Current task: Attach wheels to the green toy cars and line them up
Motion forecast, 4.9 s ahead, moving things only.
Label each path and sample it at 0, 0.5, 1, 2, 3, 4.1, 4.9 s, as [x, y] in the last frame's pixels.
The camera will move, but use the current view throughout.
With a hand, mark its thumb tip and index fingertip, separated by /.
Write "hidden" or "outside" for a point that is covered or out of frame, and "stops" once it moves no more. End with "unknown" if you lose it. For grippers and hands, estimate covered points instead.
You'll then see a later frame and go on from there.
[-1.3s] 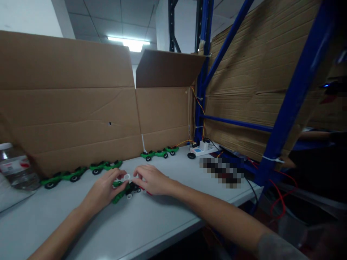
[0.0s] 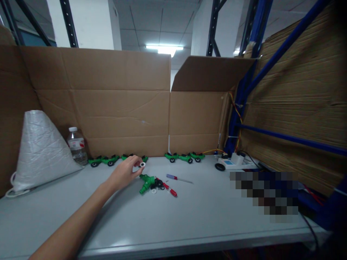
green toy car body without wheels: [147, 183] [147, 183] [147, 183] [147, 182] [142, 177] [141, 166] [141, 168]
white wheel hub: [143, 165] [142, 168] [147, 169] [159, 177] [160, 177] [159, 170] [159, 170]
left hand: [143, 167]/[142, 166] [142, 170]/[141, 168] [148, 172]/[147, 170] [154, 184]/[153, 173] [147, 184]/[147, 172] [145, 169]/[146, 162] [146, 171]/[146, 164]

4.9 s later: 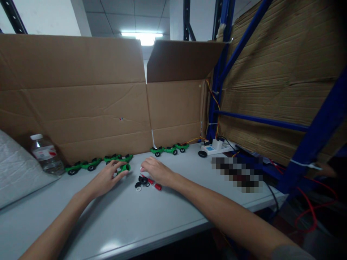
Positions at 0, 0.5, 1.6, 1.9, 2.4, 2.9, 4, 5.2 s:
green toy car body without wheels: [123, 169] [124, 171] [126, 172] [125, 175] [125, 177] [126, 176] stops
white wheel hub: [142, 169] [142, 169] [141, 176] [141, 178] [143, 174] [143, 174] [142, 178] [144, 177]
left hand: [127, 172]/[128, 165] [128, 174]/[129, 166] [130, 178]/[129, 164] [129, 181]/[128, 167] [129, 183]/[128, 170] [130, 181]/[130, 169] [128, 176]/[130, 171] [129, 177]/[130, 173]
right hand: [142, 171]/[143, 172] [140, 171]/[142, 172] [140, 179]/[136, 177] [141, 181]/[139, 179] [144, 177]/[141, 179] [143, 175]/[141, 175] [142, 177]/[142, 179] [145, 180]/[144, 180]

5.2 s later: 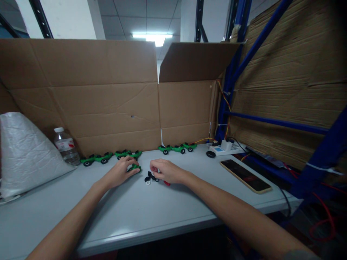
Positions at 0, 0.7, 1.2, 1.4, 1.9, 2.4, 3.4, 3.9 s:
right hand: [155, 174]/[154, 174] [156, 169]/[156, 168] [156, 170]/[155, 169] [155, 170]/[155, 169] [156, 173]/[156, 171] [156, 172]/[156, 170] [153, 173]/[152, 175] [154, 184]/[152, 176]

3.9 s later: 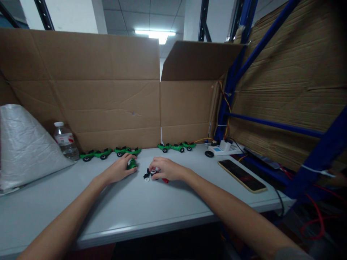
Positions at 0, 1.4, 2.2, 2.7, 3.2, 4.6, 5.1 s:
green toy car body without wheels: [132, 165] [132, 165] [132, 166] [132, 167] [138, 165] stops
left hand: [138, 168]/[138, 160] [138, 168]/[138, 160] [134, 171]/[138, 152] [137, 174]/[131, 168] [143, 173]/[141, 163] [139, 172]/[139, 163] [140, 171]/[137, 163]
right hand: [152, 180]/[151, 173] [150, 174]/[153, 176] [150, 170]/[151, 172] [157, 159]/[157, 162] [157, 161]/[155, 161] [161, 165]/[151, 164] [159, 164]/[151, 164]

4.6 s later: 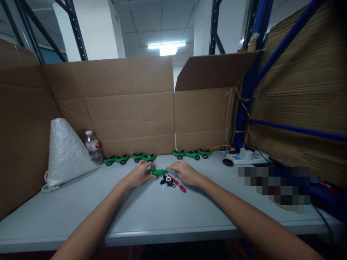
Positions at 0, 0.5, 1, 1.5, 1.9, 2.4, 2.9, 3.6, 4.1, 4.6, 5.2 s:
black toy tire: [169, 183] [169, 183] [169, 181] [169, 180] [170, 178] [170, 178] [171, 177] [175, 168] [181, 170] hidden hidden
left hand: [157, 177]/[156, 168] [158, 176]/[154, 169] [156, 170]/[153, 169] [158, 174]/[154, 173] [158, 175]/[153, 172] [157, 174]/[155, 167] [158, 172]/[155, 168] [157, 170]/[155, 169] [157, 170]/[154, 168] [150, 161]/[148, 166] [148, 160]/[148, 163]
right hand: [177, 171]/[167, 170] [175, 170]/[167, 170] [167, 186]/[167, 178] [168, 180]/[169, 179] [168, 173]/[170, 175] [171, 172]/[171, 174] [168, 177]/[168, 174] [175, 166]/[172, 166] [181, 165]/[180, 168] [164, 182]/[165, 180] [166, 184]/[164, 183]

